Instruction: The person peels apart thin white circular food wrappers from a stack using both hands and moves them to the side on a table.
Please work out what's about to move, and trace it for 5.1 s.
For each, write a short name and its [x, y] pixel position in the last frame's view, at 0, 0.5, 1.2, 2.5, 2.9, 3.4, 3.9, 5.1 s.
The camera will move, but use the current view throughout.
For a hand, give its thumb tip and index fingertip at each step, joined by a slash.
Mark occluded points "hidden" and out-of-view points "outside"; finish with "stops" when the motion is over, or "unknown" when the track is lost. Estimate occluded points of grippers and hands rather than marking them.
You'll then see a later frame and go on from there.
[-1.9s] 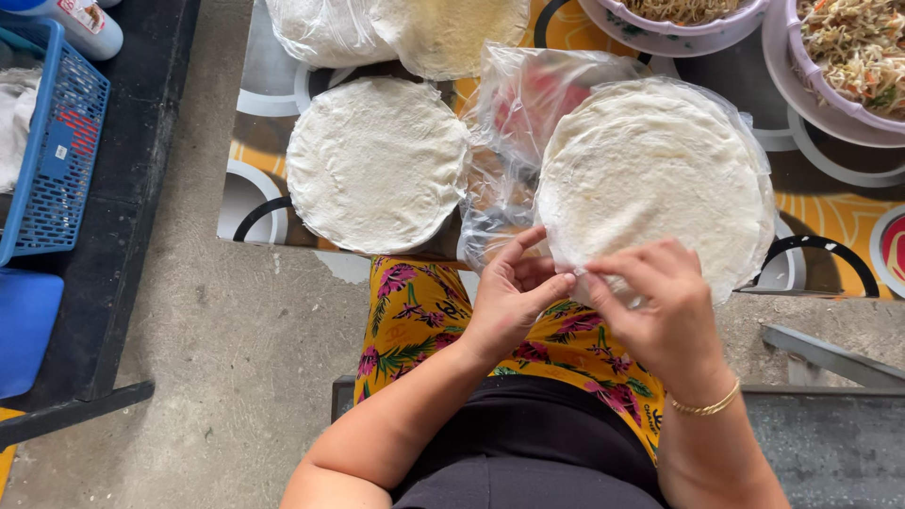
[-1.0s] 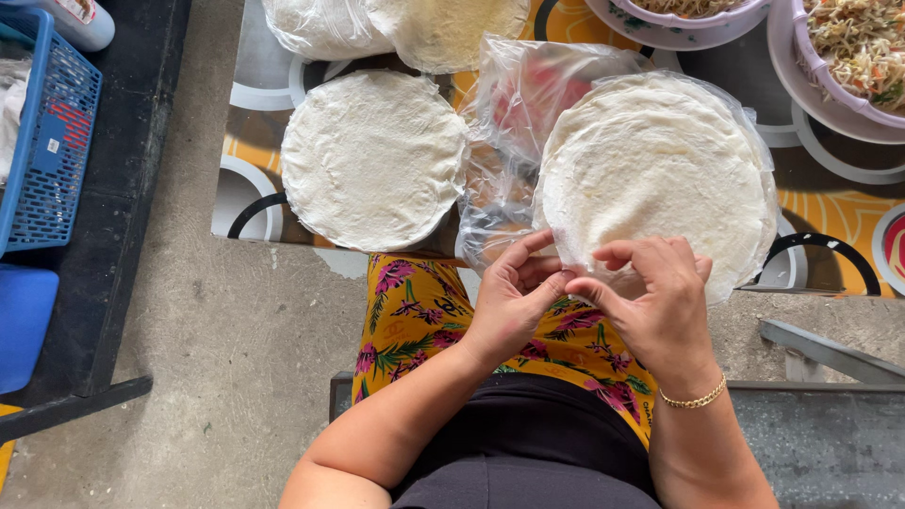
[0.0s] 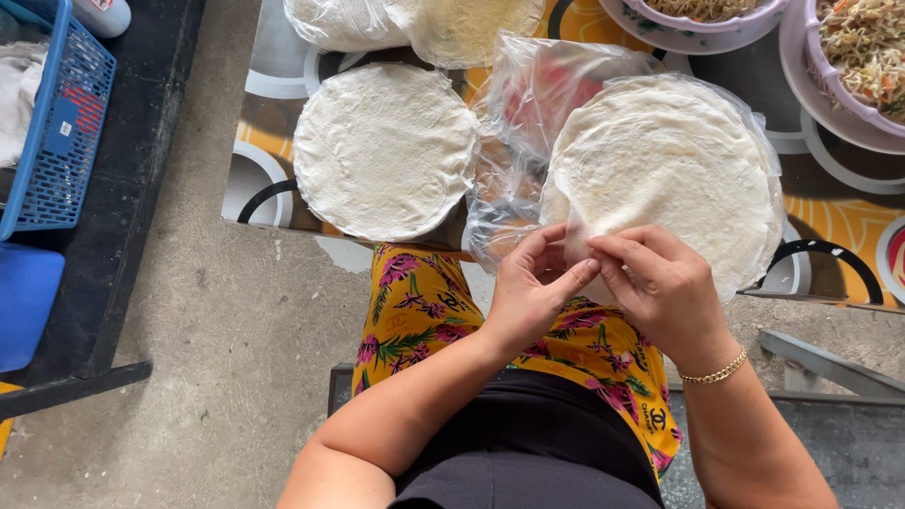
left hand: [589, 268]/[579, 231] [587, 259]/[588, 247] [588, 267]/[581, 269] [581, 245]/[578, 236] [582, 245]/[576, 253] [580, 251]/[568, 264] [571, 244]/[572, 236] [568, 232]/[570, 224]
right hand: [599, 261]/[596, 240] [601, 252]/[601, 237] [590, 262]/[584, 241] [584, 243]/[591, 230] [587, 238]/[593, 223] [579, 241]/[583, 228] [584, 230]/[586, 223] [587, 227]/[593, 218]

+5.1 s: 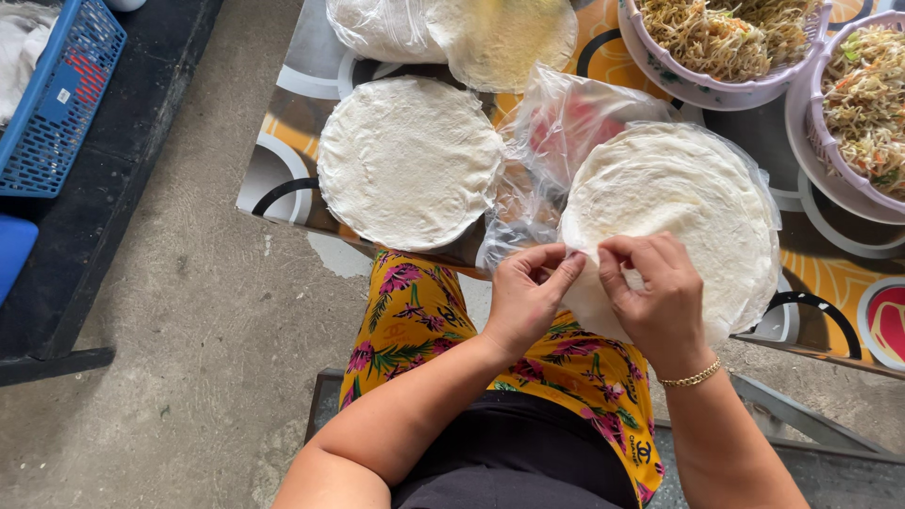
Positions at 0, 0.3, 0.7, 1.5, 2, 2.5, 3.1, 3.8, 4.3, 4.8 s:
thin white round wrapper: [643, 254] [644, 255] [646, 256] [653, 256] [656, 254] [658, 256] [662, 261] [655, 262] [653, 264] [649, 266]
left hand: [580, 258]/[581, 251] [584, 263]/[586, 252] [581, 267]/[584, 256] [586, 277]/[586, 256] [584, 279]/[587, 257] [583, 281]/[588, 258] [603, 260]/[597, 247] [580, 262]/[586, 245] [588, 267]/[589, 248] [592, 260]/[591, 246]
right hand: [601, 256]/[608, 247] [610, 250]/[606, 229] [609, 245]/[613, 240] [596, 264]/[601, 247] [608, 261]/[614, 259] [599, 263]/[609, 251] [623, 251]/[634, 250] [637, 246]/[648, 232] [604, 255]/[612, 245] [605, 251]/[611, 245]

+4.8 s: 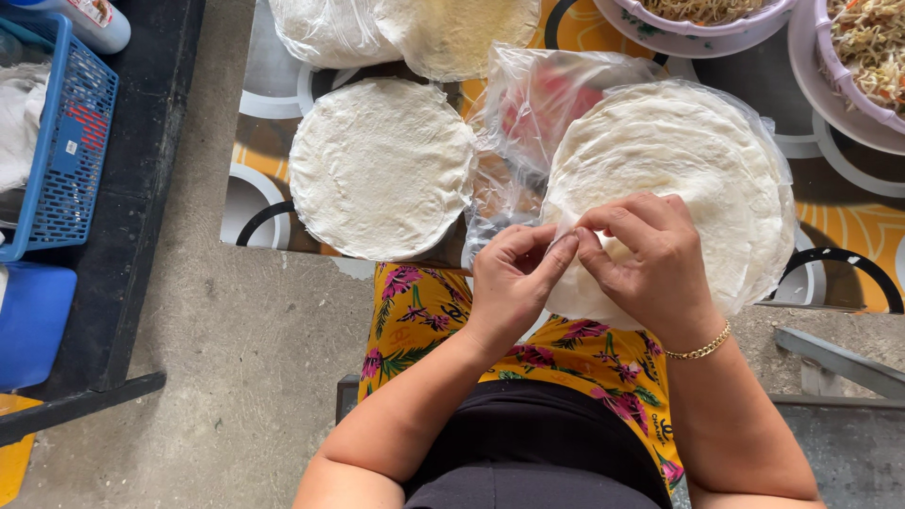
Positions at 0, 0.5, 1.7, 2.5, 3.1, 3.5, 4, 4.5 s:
thin white round wrapper: [631, 246] [625, 249] [625, 249] [619, 252] [612, 251] stops
left hand: [570, 245]/[570, 230] [561, 241]/[556, 235] [562, 242]/[562, 226] [558, 248]/[568, 232] [556, 249]/[562, 233] [554, 250]/[561, 234] [553, 259]/[554, 236] [540, 244]/[549, 231]
right hand: [581, 235]/[585, 229] [598, 223]/[604, 221] [571, 235]/[579, 228] [579, 243]/[564, 229] [557, 242]/[554, 233] [555, 248]/[554, 237] [554, 243]/[550, 232] [547, 266]/[561, 221]

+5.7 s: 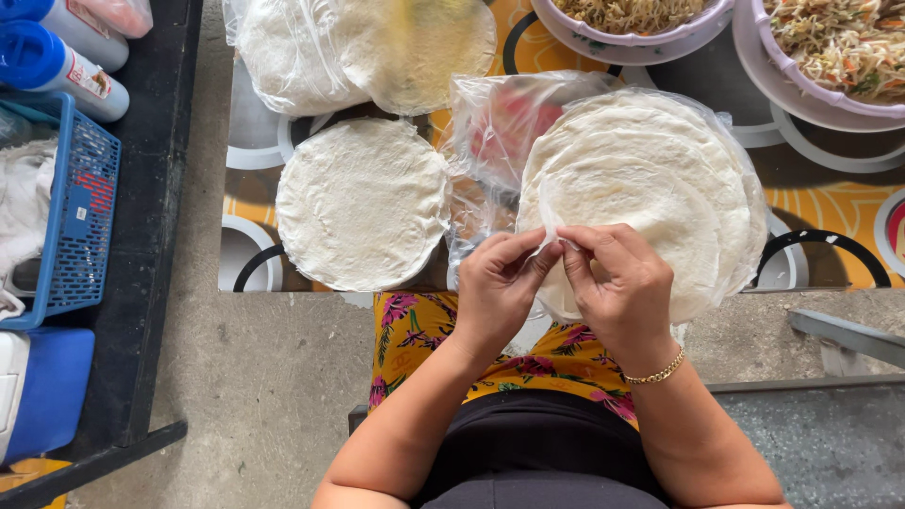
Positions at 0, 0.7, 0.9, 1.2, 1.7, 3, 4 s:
left hand: [558, 250]/[549, 228] [548, 245]/[545, 229] [554, 249]/[552, 236] [556, 250]/[554, 239] [559, 254]/[557, 250] [558, 260]/[563, 226] [561, 247]/[566, 225]
right hand: [565, 244]/[563, 227] [585, 249]/[571, 234] [557, 265]/[574, 233] [559, 257]/[566, 232] [564, 246]/[565, 233] [570, 242]/[574, 225] [611, 229]/[606, 220]

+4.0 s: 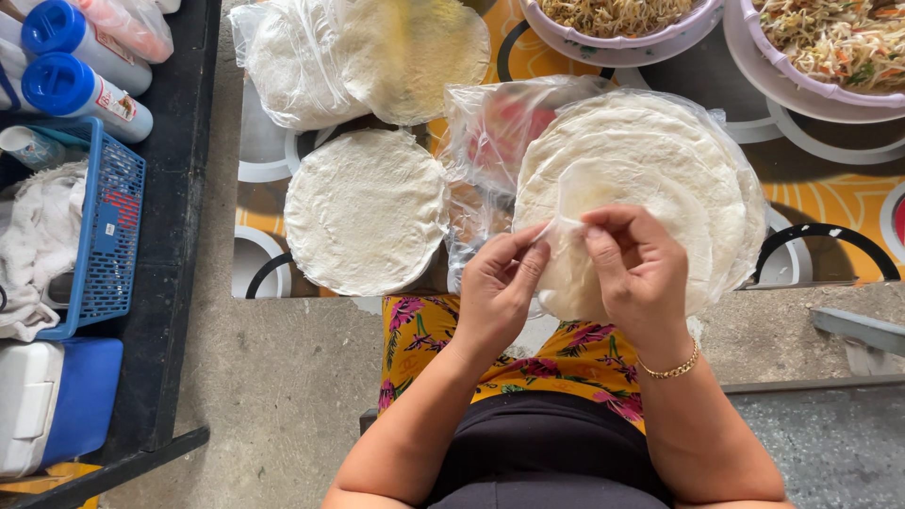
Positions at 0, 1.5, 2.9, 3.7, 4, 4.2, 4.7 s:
thin white round wrapper: [622, 240] [613, 241] [613, 243] [599, 255] [588, 268] [594, 266] [589, 278]
left hand: [545, 249]/[550, 226] [577, 209]/[564, 205] [590, 231]/[579, 204] [572, 224]/[568, 219] [557, 222]/[554, 206] [558, 229]/[566, 223] [564, 257]/[551, 232]
right hand: [592, 229]/[588, 220] [589, 206]/[592, 217] [595, 225]/[599, 207] [604, 222]/[607, 210] [620, 219]/[626, 211] [626, 226]/[628, 222] [623, 234]/[610, 232]

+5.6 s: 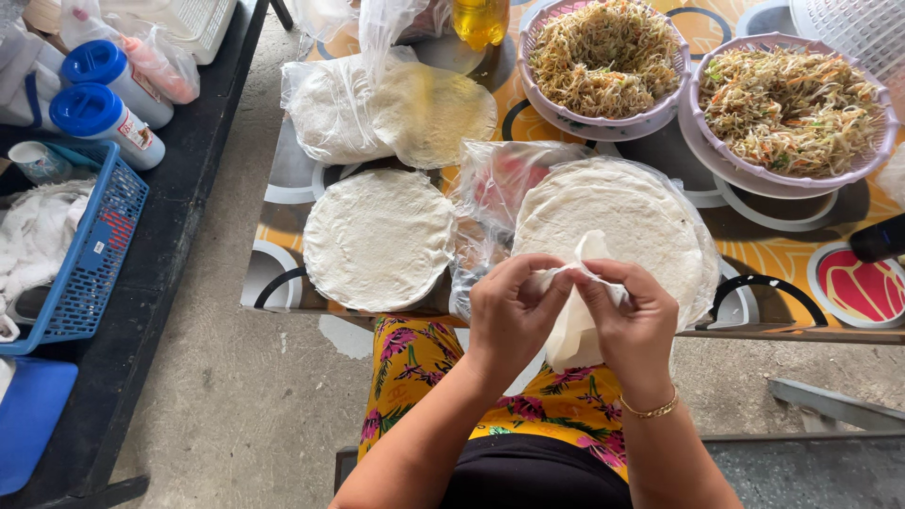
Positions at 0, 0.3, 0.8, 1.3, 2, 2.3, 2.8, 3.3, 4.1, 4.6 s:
left hand: [569, 273]/[557, 255] [560, 265]/[563, 249] [578, 273]/[570, 260] [542, 248]/[534, 247] [565, 266]/[566, 248] [539, 246]/[535, 243] [558, 254]/[555, 255] [538, 246]/[546, 250] [543, 247]/[540, 250] [562, 260]/[555, 256]
right hand: [578, 278]/[586, 264] [603, 271]/[612, 256] [586, 277]/[585, 266] [637, 261]/[639, 265] [583, 269]/[594, 263] [617, 255]/[612, 258] [579, 264]/[585, 267] [607, 263]/[604, 256] [632, 254]/[623, 264] [588, 265]/[590, 274]

